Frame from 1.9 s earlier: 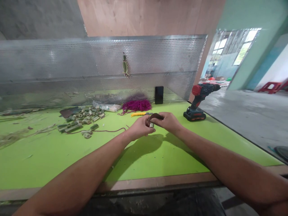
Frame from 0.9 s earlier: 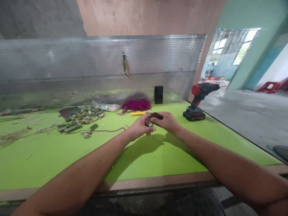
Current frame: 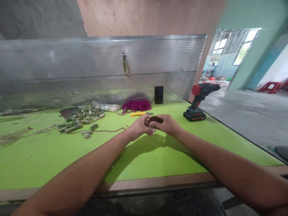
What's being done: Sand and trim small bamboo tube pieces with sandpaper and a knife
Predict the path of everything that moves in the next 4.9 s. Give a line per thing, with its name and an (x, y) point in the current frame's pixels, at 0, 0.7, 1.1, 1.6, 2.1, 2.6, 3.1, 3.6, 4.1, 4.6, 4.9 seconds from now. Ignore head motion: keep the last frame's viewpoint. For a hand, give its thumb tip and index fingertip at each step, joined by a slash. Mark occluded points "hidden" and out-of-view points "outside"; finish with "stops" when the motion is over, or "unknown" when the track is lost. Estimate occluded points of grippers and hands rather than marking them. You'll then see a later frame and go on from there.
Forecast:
dark brown sandpaper sheet: (155, 119) (157, 115) (155, 120) (161, 112) (157, 115) (156, 114) (160, 113) (157, 116) stops
right hand: (150, 122)/(153, 123) (151, 120)/(154, 122) (150, 123)/(154, 123) (155, 114)/(157, 116) (151, 120)/(156, 122) (151, 119)/(154, 121) (155, 114)/(155, 117) (151, 119)/(155, 121) (150, 120)/(158, 123) stops

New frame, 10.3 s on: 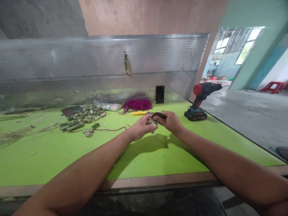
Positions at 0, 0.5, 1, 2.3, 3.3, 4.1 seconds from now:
left hand: (158, 127)/(157, 120) (158, 126)/(158, 117) (158, 126)/(158, 120) (158, 121)/(157, 117) (159, 120)/(159, 118) (160, 127)/(159, 119)

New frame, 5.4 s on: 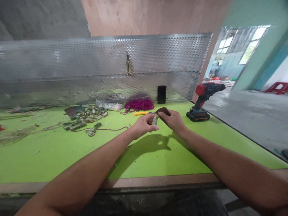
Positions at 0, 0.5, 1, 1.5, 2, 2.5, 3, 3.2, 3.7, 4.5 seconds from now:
dark brown sandpaper sheet: (163, 112) (165, 112) (158, 117) (159, 119) (160, 118) (160, 118) (163, 113) (160, 116) (159, 118) (159, 119)
right hand: (158, 113)/(162, 118) (159, 113)/(161, 118) (154, 120)/(158, 122) (154, 121)/(158, 122) (155, 120)/(160, 122) (155, 120)/(160, 123) (158, 114)/(165, 119) (155, 118)/(161, 121) (154, 120)/(161, 123) (154, 121)/(161, 124)

